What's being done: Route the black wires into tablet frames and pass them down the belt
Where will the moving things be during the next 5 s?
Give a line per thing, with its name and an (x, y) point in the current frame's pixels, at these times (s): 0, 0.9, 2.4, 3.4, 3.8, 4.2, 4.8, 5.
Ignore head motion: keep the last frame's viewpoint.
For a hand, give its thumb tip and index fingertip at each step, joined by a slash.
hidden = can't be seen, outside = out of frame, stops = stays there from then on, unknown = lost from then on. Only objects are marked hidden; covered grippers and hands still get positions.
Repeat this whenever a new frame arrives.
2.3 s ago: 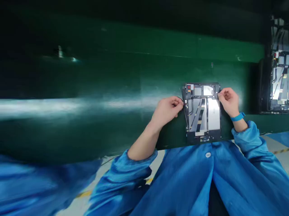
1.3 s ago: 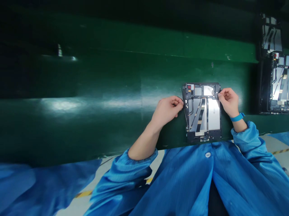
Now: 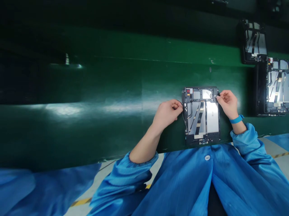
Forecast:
open black tablet frame: (201, 116) (201, 116) (201, 116) (201, 116) (201, 116) (201, 116) (193, 113) (154, 109)
left hand: (180, 110)/(181, 109) (182, 112)/(182, 113) (187, 119)/(181, 119) (186, 106)/(177, 102) (189, 102)/(179, 100) (190, 100)/(180, 101) (183, 108)/(177, 98) (141, 102)/(132, 93)
right hand: (217, 97)/(220, 95) (195, 114)/(195, 111) (188, 109)/(185, 113) (192, 97)/(190, 97) (194, 97)/(191, 98) (196, 96)/(192, 96) (206, 113)/(207, 105) (197, 113)/(195, 106)

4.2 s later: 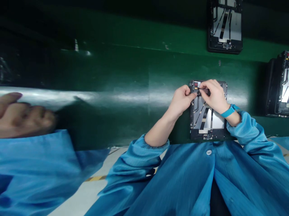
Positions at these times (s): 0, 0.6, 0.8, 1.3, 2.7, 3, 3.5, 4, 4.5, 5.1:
open black tablet frame: (208, 111) (198, 108) (160, 101) (103, 74) hidden hidden hidden hidden hidden hidden
open black tablet frame: (225, 25) (225, 25) (225, 25) (225, 25) (215, 115) (214, 113) stops
left hand: (196, 94)/(186, 95) (189, 102)/(183, 92) (147, 93)/(139, 84) (205, 40)/(199, 29) (201, 129)/(196, 125) (201, 107)/(198, 104) (198, 92)/(197, 94) (187, 97)/(185, 90) (199, 102)/(198, 100) (198, 100)/(197, 98)
right hand: (203, 90)/(198, 90) (212, 109)/(213, 101) (202, 109)/(201, 101) (208, 105)/(204, 98) (228, 83)/(226, 79) (226, 81)/(224, 83) (208, 80)/(207, 81) (214, 96)/(212, 97) (214, 101)/(214, 104) (215, 101)/(214, 104)

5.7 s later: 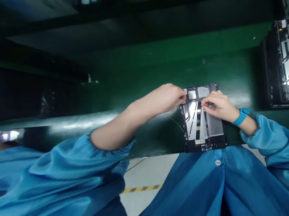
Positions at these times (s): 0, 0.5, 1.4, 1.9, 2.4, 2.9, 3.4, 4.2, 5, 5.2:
left hand: (183, 99)/(180, 106) (184, 100)/(185, 102) (189, 101)/(190, 105) (201, 103)/(202, 103) (211, 96)/(213, 99) (214, 96)/(217, 97) (211, 94)/(213, 97) (212, 95)/(213, 98) (171, 127)/(177, 127) (169, 124)/(156, 104)
right hand: (204, 105)/(202, 108) (213, 97)/(212, 96) (214, 95)/(210, 96) (221, 100)/(222, 98) (219, 98)/(224, 97) (218, 96)/(226, 93) (212, 99)/(221, 92) (214, 98)/(221, 93) (182, 130)/(181, 131) (193, 125)/(191, 128)

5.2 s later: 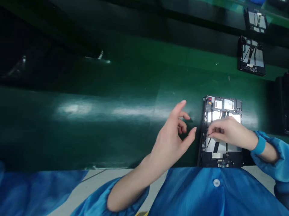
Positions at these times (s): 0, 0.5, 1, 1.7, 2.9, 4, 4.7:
open black tablet frame: (222, 131) (222, 131) (222, 131) (222, 131) (222, 131) hidden (39, 130)
open black tablet frame: (252, 56) (252, 56) (252, 56) (252, 56) (252, 56) (252, 56) (200, 39)
left hand: (192, 129)/(191, 106) (203, 139)/(202, 123) (205, 141)/(202, 122) (205, 129)/(200, 122) (205, 112)/(202, 104) unknown
right hand: (209, 135)/(208, 138) (207, 124)/(204, 128) (207, 121)/(204, 125) (207, 118)/(204, 123) (214, 105)/(210, 103) (215, 80)/(219, 77) (216, 46)/(217, 50)

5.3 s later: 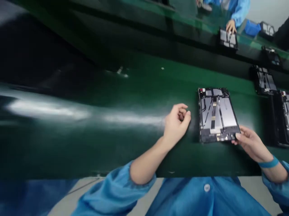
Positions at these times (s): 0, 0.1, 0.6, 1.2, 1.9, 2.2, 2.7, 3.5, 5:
open black tablet frame: (218, 115) (220, 128) (220, 138) stops
left hand: (189, 112)/(187, 109) (193, 117)/(193, 114) (201, 114)/(200, 118) (188, 121)/(188, 116) (203, 123)/(203, 122) (201, 123)/(202, 121) (202, 123)/(201, 121) (201, 122)/(201, 121) (214, 127)/(212, 123)
right hand: (231, 132)/(230, 130) (236, 154)/(233, 149) (215, 106)/(220, 108) (220, 120)/(216, 119) (219, 125)/(216, 127) (219, 126)/(216, 127) (218, 127)/(215, 128) (216, 127)/(213, 127) (228, 124)/(225, 125)

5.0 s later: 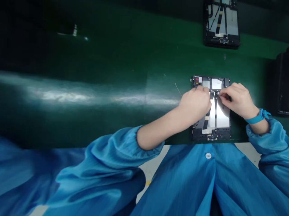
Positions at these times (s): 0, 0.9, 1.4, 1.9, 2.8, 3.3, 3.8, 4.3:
open black tablet frame: (222, 23) (222, 23) (222, 23) (222, 23) (222, 23) (222, 23) (173, 9) outside
left hand: (206, 99)/(204, 96) (220, 91)/(220, 94) (225, 91)/(227, 92) (219, 87)/(221, 90) (220, 86)/(222, 89) (222, 84)/(224, 85) (168, 18)/(155, 31) (205, 1)/(176, 16)
right hand: (223, 95)/(219, 97) (228, 95)/(229, 93) (228, 91)/(234, 88) (226, 92)/(229, 87) (226, 92)/(230, 88) (227, 92)/(230, 89) (227, 90)/(229, 89) (221, 92)/(221, 90)

